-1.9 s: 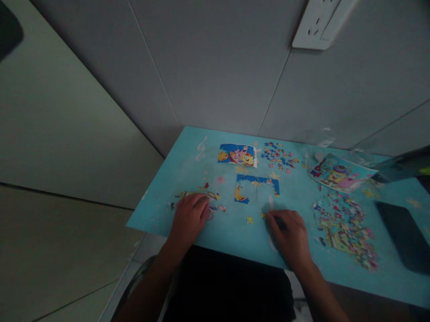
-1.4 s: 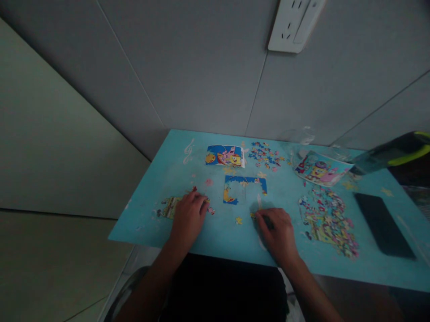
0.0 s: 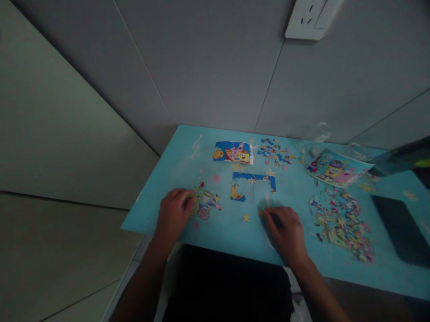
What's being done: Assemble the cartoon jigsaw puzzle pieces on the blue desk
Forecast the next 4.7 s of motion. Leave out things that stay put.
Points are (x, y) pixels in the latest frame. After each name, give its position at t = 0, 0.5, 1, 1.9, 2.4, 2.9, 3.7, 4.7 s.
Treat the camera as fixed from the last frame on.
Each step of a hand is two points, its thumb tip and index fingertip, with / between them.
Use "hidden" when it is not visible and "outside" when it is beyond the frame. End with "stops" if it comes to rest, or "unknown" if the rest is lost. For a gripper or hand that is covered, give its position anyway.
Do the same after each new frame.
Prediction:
dark red puzzle piece: (202, 184) (202, 184) (202, 184) (202, 184) hidden hidden (252, 208) (262, 225)
left hand: (195, 198)/(196, 193) (211, 208)/(212, 202) (220, 211)/(219, 205) (197, 195)/(199, 187) (203, 187)/(203, 183) (206, 189)/(209, 186) (235, 202)/(241, 197) (209, 208)/(211, 203)
right hand: (266, 216)/(265, 215) (267, 215)/(266, 214) (267, 215)/(266, 214) (266, 215)/(265, 214) (266, 215)/(265, 214) (265, 215)/(264, 213) (258, 208)/(253, 205) (268, 227)/(265, 226)

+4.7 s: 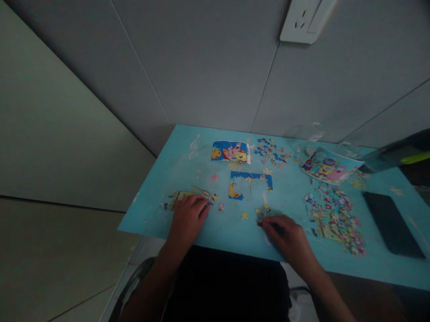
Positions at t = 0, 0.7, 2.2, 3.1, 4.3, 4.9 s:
blue and purple puzzle piece: hidden (209, 205) (253, 194) (270, 192) (260, 198) (260, 198)
yellow and blue puzzle piece: (266, 211) (266, 211) (266, 211) (266, 211) (267, 208) (272, 203)
left hand: (208, 208)/(210, 203) (207, 208)/(209, 204) (235, 204)/(241, 198) (235, 205)/(241, 200) stops
right hand: (265, 225)/(262, 224) (262, 224)/(258, 223) (259, 194)/(253, 192) (276, 197)/(272, 193) (270, 211)/(268, 208) (278, 203)/(279, 208)

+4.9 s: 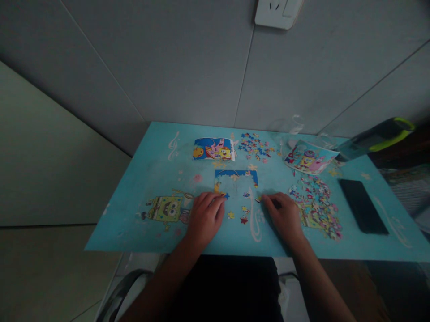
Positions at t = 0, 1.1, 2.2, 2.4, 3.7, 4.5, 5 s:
yellow patterned puzzle piece: (245, 209) (244, 208) (256, 188) stops
left hand: (222, 205)/(227, 201) (222, 205)/(227, 201) (249, 196)/(253, 193) (250, 199)/(255, 193) (252, 201)/(257, 194) (258, 196)/(260, 190) (254, 194)/(259, 186)
right hand: (264, 198)/(265, 203) (247, 214)/(245, 206) (262, 191)/(259, 188) (262, 193)/(260, 189) (261, 193)/(259, 191) (261, 193)/(259, 194) (261, 193)/(257, 190)

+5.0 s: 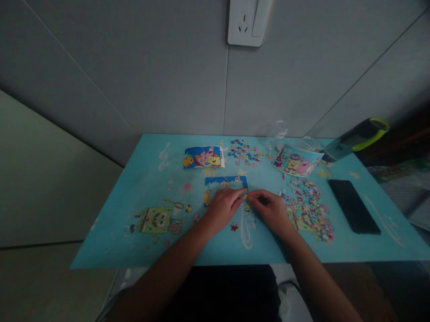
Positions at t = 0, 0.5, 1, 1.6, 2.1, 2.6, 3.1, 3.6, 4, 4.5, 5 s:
yellow patterned puzzle piece: (245, 196) (254, 191) (256, 213) (254, 216) (254, 217) (254, 218) hidden hidden hidden hidden hidden
yellow and black puzzle piece: (189, 208) (189, 208) (189, 208) (189, 208) (220, 201) (248, 194) (246, 194) stops
left hand: (243, 200)/(248, 192) (235, 212)/(240, 205) (240, 262)/(245, 254) (187, 214)/(191, 204) (210, 215)/(210, 216) (242, 198)/(244, 194) (243, 207)/(249, 199) (245, 207)/(249, 200) (241, 207)/(247, 202) (238, 220)/(243, 214) (240, 222)/(243, 217)
right hand: (250, 198)/(247, 195) (260, 193)/(257, 189) (263, 217)/(260, 213) (260, 216)/(257, 212) (234, 219)/(229, 216) (253, 197)/(251, 191) (250, 200)/(248, 197) (250, 202)/(249, 200) (250, 202)/(249, 201) (250, 202)/(248, 201) (255, 198)/(251, 197)

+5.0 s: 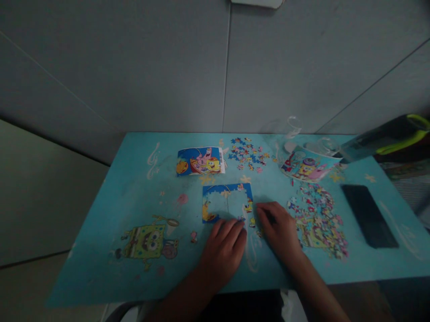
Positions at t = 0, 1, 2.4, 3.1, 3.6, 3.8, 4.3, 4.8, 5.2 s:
yellow and black puzzle piece: (249, 207) (249, 209) (252, 206) (251, 205) (251, 206) (252, 206) (265, 206) (261, 204) (261, 203)
left hand: (244, 241)/(248, 234) (203, 228)/(210, 216) (210, 231)/(219, 219) (210, 231)/(219, 220) (210, 231)/(219, 220) (210, 231)/(219, 220) (207, 231)/(217, 219) (201, 231)/(210, 216) (200, 230)/(208, 218)
right hand: (261, 211)/(256, 209) (253, 214)/(252, 210) (257, 211)/(253, 208) (254, 211)/(252, 204) (254, 210)/(252, 205) (254, 210)/(254, 207) (269, 208)/(267, 205) (265, 207)/(262, 202) (259, 167)/(254, 167)

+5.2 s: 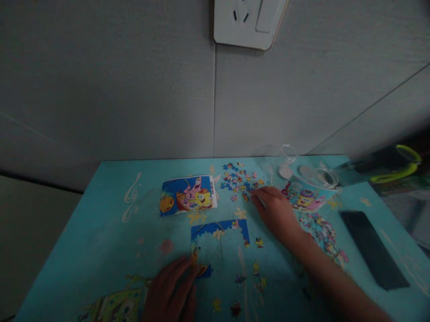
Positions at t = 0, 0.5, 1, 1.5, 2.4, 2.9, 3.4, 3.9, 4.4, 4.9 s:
plain yellow puzzle piece: (216, 305) (216, 305) (216, 305) (216, 305) (216, 305) (216, 305) (218, 301) (215, 308) (214, 315) hidden
right hand: (254, 198)/(249, 196) (261, 214)/(257, 209) (260, 220)/(255, 217) (260, 249)/(255, 239) (247, 283)/(242, 270) (247, 292)/(240, 278) (223, 305)/(221, 297) (222, 314)/(214, 300) outside/(211, 309) (243, 312)/(235, 296)

